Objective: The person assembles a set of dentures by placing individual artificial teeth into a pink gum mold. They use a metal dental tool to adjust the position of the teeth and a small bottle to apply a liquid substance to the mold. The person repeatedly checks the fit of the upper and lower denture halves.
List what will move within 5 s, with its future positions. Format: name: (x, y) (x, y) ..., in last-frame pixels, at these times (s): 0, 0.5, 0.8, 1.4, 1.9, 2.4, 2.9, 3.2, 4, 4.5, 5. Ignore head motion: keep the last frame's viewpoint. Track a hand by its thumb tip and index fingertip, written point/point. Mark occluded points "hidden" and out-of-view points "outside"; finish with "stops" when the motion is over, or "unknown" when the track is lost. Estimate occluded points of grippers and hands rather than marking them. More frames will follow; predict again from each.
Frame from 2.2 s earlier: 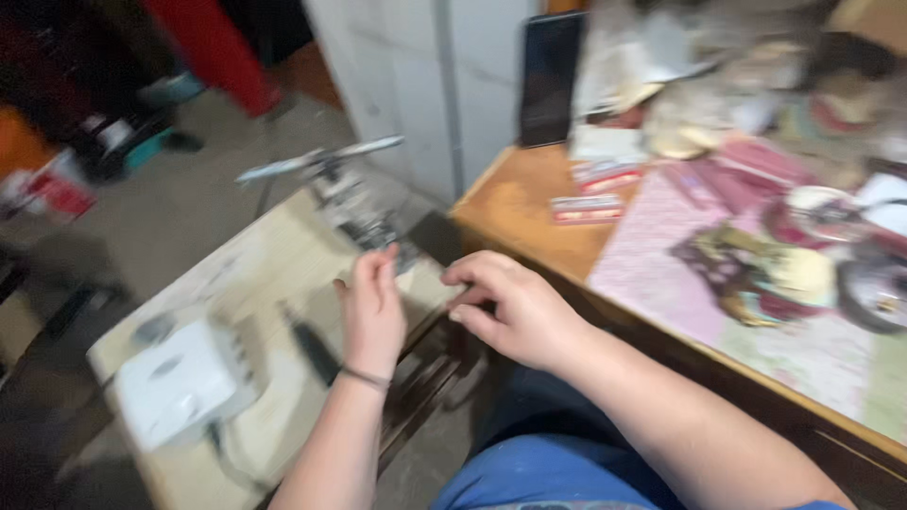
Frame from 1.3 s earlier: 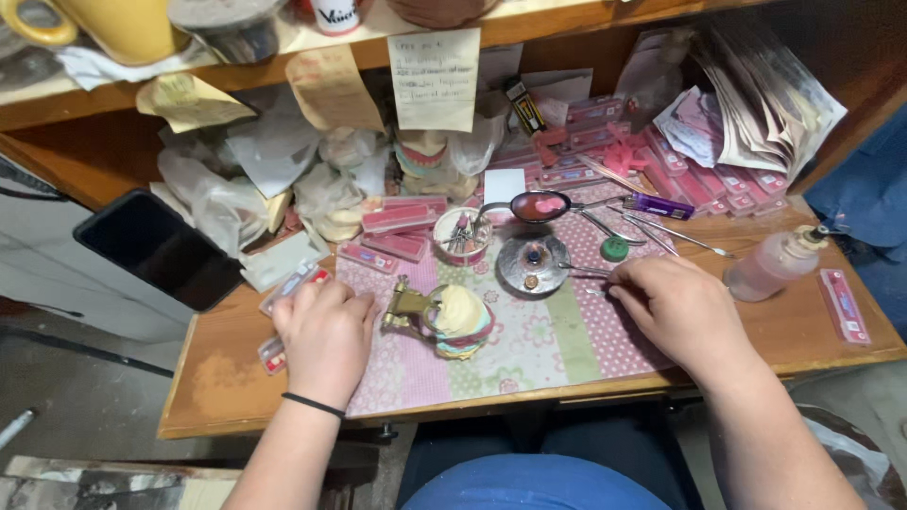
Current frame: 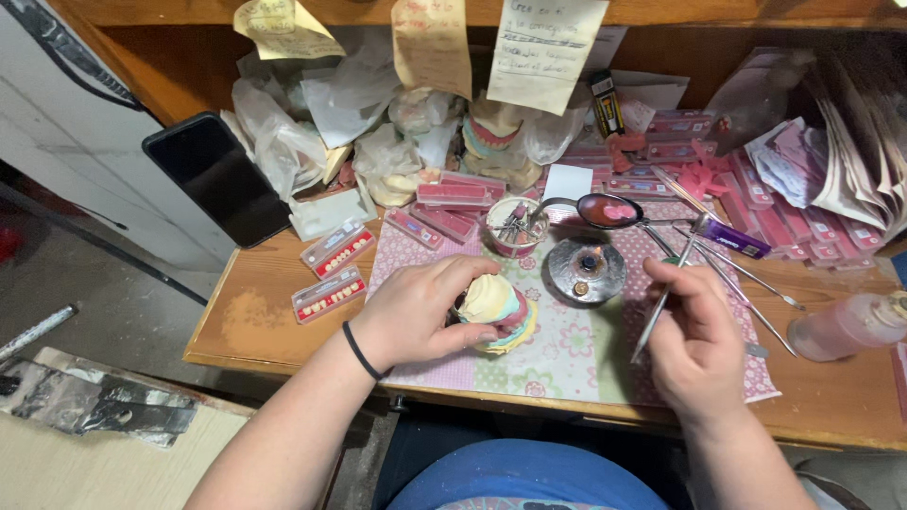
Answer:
brass articulator with upper and lower denture casts: (492, 309) (504, 328) (491, 321) (479, 317) (531, 330) (521, 339) (523, 332) (526, 328) (527, 330) (527, 332) (524, 337)
metal dental wax spatula: (662, 300) (566, 354) (557, 358) (651, 298) (670, 300) (666, 290) (674, 278) (713, 229) (686, 218) (677, 220) (631, 279)
left hand: (497, 335)/(494, 270) (501, 353)/(505, 286) (472, 324)/(479, 259) (474, 305)/(464, 248) (550, 272)/(543, 235) (549, 272)/(536, 249) (544, 282)/(533, 246) (546, 286)/(540, 255) (551, 291)/(549, 266) stops
right hand: (659, 309)/(654, 271) (522, 372)/(550, 341) (517, 378)/(546, 342) (655, 290)/(629, 273) (655, 296)/(644, 287) (664, 287)/(654, 280) (678, 282)/(672, 274) (733, 224)/(703, 218) (687, 213)/(673, 209) (702, 220)/(673, 210) (652, 283)/(625, 273)

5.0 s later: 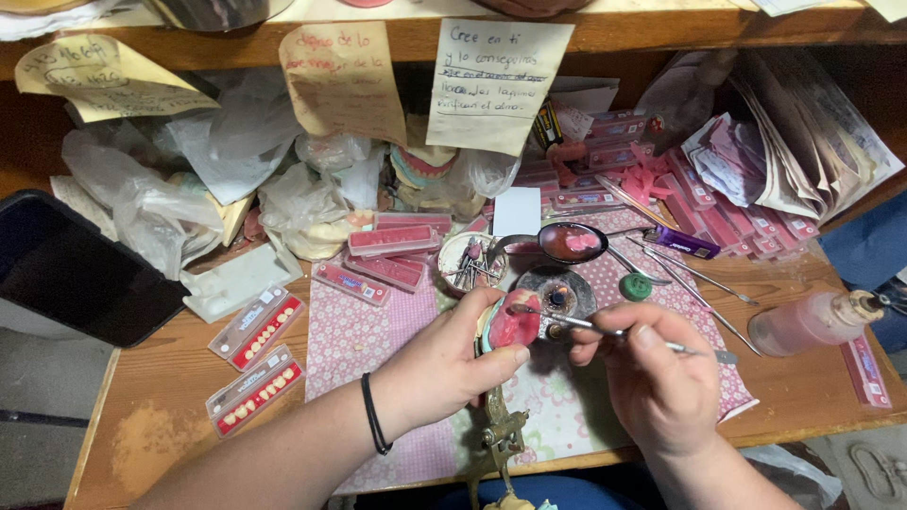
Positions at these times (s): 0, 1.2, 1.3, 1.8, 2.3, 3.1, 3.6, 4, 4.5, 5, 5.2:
brass articulator with upper and lower denture casts: (500, 399) (499, 399) (499, 399) (499, 399) (497, 399) (493, 397) (492, 397) (492, 398) (493, 395) (485, 399) (473, 407)
metal dental wax spatula: (616, 333) (631, 312) (659, 293) (658, 255) (645, 297) (609, 342) (605, 348) (605, 346) (695, 283) (682, 339) (629, 317)
left hand: (522, 353)/(515, 309) (521, 354)/(507, 310) (521, 354)/(510, 314) (524, 354)/(511, 310) (522, 353)/(509, 310) (520, 350)/(506, 304) (521, 350)/(505, 303) (521, 349)/(506, 305) (519, 351)/(503, 304) (503, 336)/(491, 290) (482, 331)/(469, 284)
right hand: (639, 333)/(604, 319) (666, 325)/(638, 310) (698, 291)/(662, 282) (678, 244)/(650, 240) (687, 296)/(648, 287) (629, 363)/(595, 342) (616, 362)/(581, 346) (618, 361)/(584, 339) (706, 273)/(675, 269) (686, 337)/(677, 309) (662, 331)/(651, 321)

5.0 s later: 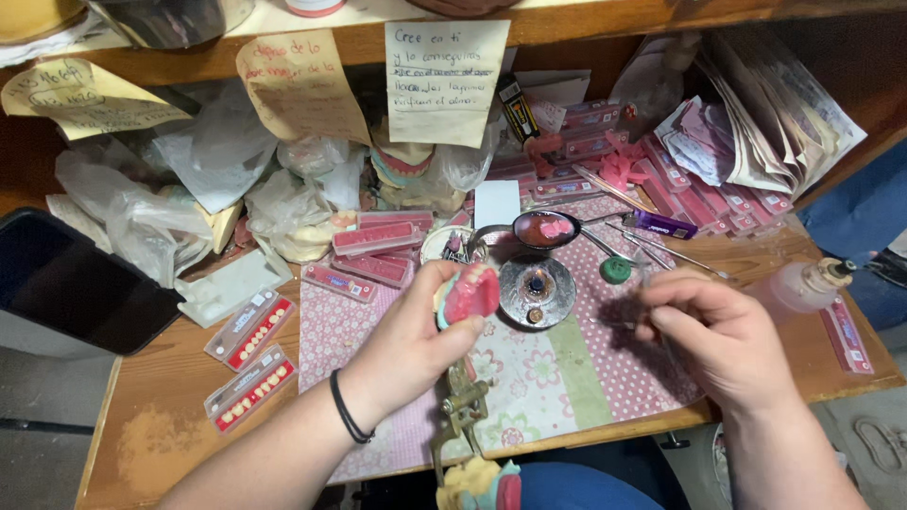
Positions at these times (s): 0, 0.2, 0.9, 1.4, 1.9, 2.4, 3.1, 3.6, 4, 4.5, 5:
brass articulator with upper and lower denture casts: (465, 385) (451, 393) (302, 361) (279, 364) (329, 369) (472, 382) (465, 402) stops
metal dental wax spatula: (655, 319) (608, 301) (627, 306) stops
small artificial tooth: hidden hidden hidden hidden hidden (587, 319) (510, 353) (498, 354) stops
left hand: (478, 324)/(467, 281) (457, 320)/(444, 277) (276, 300)/(256, 247) (258, 298)/(230, 241) (317, 300)/(307, 244) (505, 344)/(529, 296) (500, 363)/(509, 323) (495, 361)/(509, 321) stops
right hand: (658, 316)/(649, 290) (639, 313)/(629, 304) (476, 377)/(465, 367) (347, 354)/(346, 346) (436, 330)/(424, 327) (598, 326)/(601, 306) (525, 364)/(523, 347) (505, 365)/(507, 346) (507, 366)/(506, 347) (507, 365)/(508, 340) (500, 365)/(509, 347)

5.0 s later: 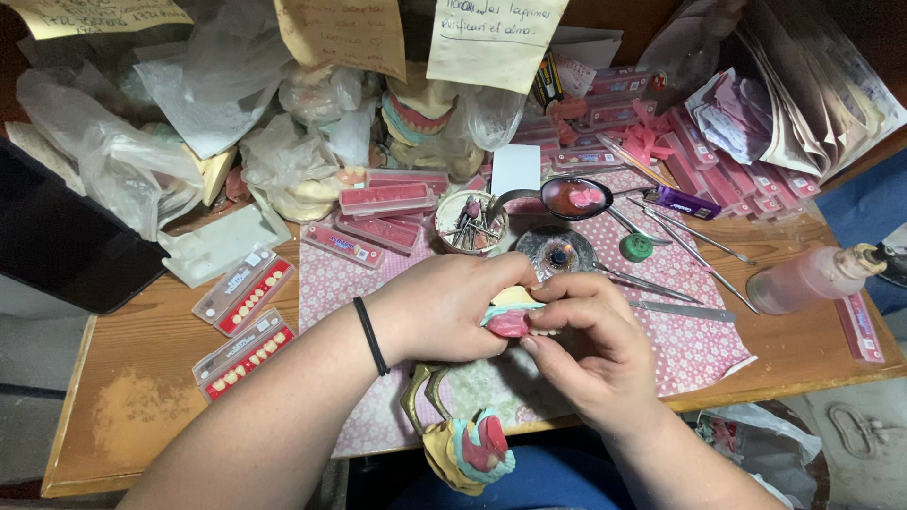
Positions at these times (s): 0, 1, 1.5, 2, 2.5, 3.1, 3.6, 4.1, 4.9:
brass articulator with upper and lower denture casts: (479, 378) (479, 378) (478, 377) (430, 364) (447, 336) (493, 359) (500, 363) stops
left hand: (511, 335)/(528, 292) (516, 336)/(527, 294) (512, 336)/(528, 294) (451, 301)/(472, 249) (443, 286)/(448, 230) (467, 320)/(508, 278) (483, 323)/(518, 279) (489, 337)/(527, 275) (471, 358)/(478, 287)
right hand: (526, 339)/(538, 320) (527, 339)/(536, 320) (526, 340)/(541, 315) (524, 505)/(497, 359) (488, 441)/(504, 320) (506, 439)/(514, 282) (515, 439)/(519, 289) (519, 445)/(521, 295) (506, 434)/(513, 290)

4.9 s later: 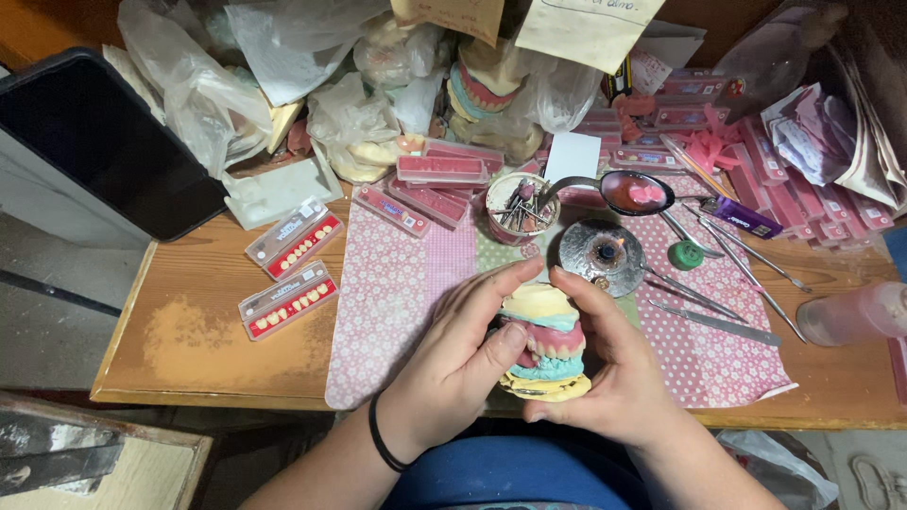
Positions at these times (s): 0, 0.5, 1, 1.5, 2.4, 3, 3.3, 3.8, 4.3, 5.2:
brass articulator with upper and lower denture casts: (543, 344) (543, 344) (545, 341) (544, 329) (542, 322) (527, 326) (520, 322) (500, 305) stops
left hand: (519, 332)/(531, 266) (519, 330)/(534, 274) (522, 326)/(529, 273) (510, 318)/(525, 266) (508, 320)/(518, 259) (494, 309)/(509, 253) (485, 300)/(505, 252) (449, 272)/(441, 227) (482, 272)/(449, 254) (477, 271)/(454, 257)
right hand: (536, 416)/(561, 277) (535, 416)/(559, 278) (538, 413)/(564, 276) (556, 392)/(563, 263) (561, 381)/(563, 259) (536, 384)/(561, 261) (529, 380)/(553, 265) (524, 384)/(549, 265) (524, 386)/(543, 268) (521, 388)/(535, 275)

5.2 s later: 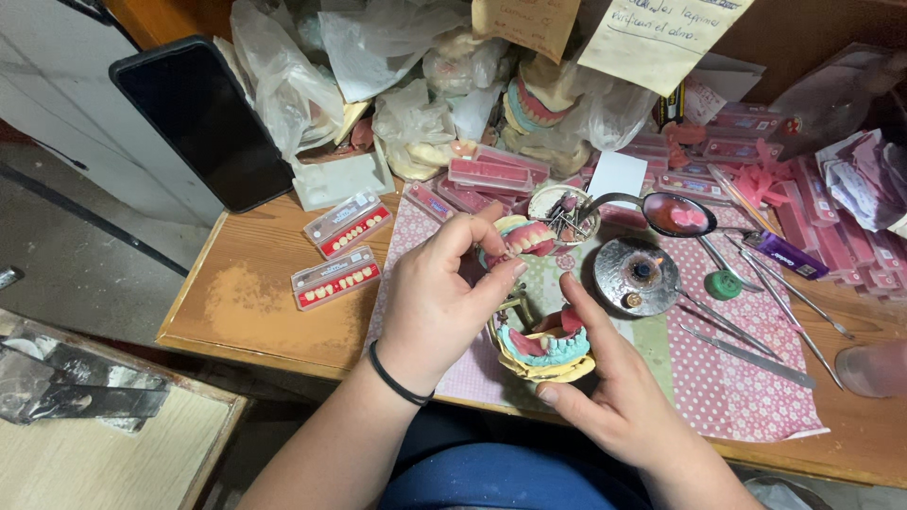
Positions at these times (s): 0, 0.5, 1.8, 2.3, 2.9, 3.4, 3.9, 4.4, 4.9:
brass articulator with upper and lower denture casts: (536, 305) (535, 305) (506, 286) (484, 305) hidden hidden hidden hidden hidden
small artificial tooth: (512, 254) (512, 252) (436, 271) (409, 382) outside outside outside outside outside
left hand: (515, 268)/(496, 253) (518, 267)/(497, 252) (443, 280)/(424, 270) (397, 385)/(386, 387) outside outside outside outside outside
right hand: (543, 387)/(568, 282) (543, 388)/(566, 284) (576, 380)/(587, 306) (445, 425)/(439, 381) outside outside outside outside outside

